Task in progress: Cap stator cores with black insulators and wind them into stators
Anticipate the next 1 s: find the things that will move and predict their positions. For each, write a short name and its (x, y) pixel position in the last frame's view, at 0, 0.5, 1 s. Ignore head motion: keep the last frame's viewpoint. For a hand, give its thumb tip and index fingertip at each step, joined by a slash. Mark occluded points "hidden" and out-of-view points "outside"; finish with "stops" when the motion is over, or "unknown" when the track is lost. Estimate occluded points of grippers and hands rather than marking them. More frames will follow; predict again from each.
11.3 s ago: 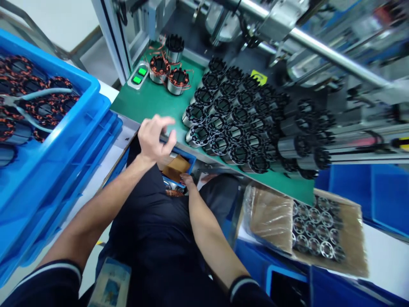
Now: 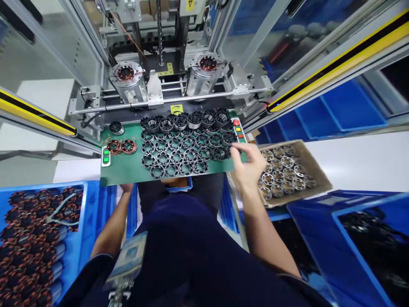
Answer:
right hand: (231, 148)/(230, 146) (211, 194)/(213, 192) (217, 191)/(218, 191)

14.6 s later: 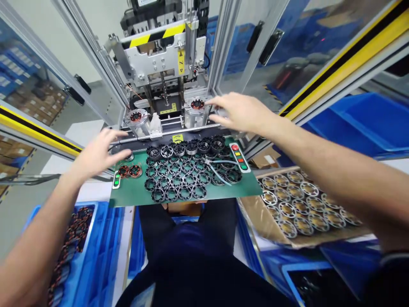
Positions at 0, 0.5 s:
left hand: (129, 149)/(121, 136) (132, 128)/(120, 119)
right hand: (209, 118)/(206, 106) (230, 188)/(241, 168)

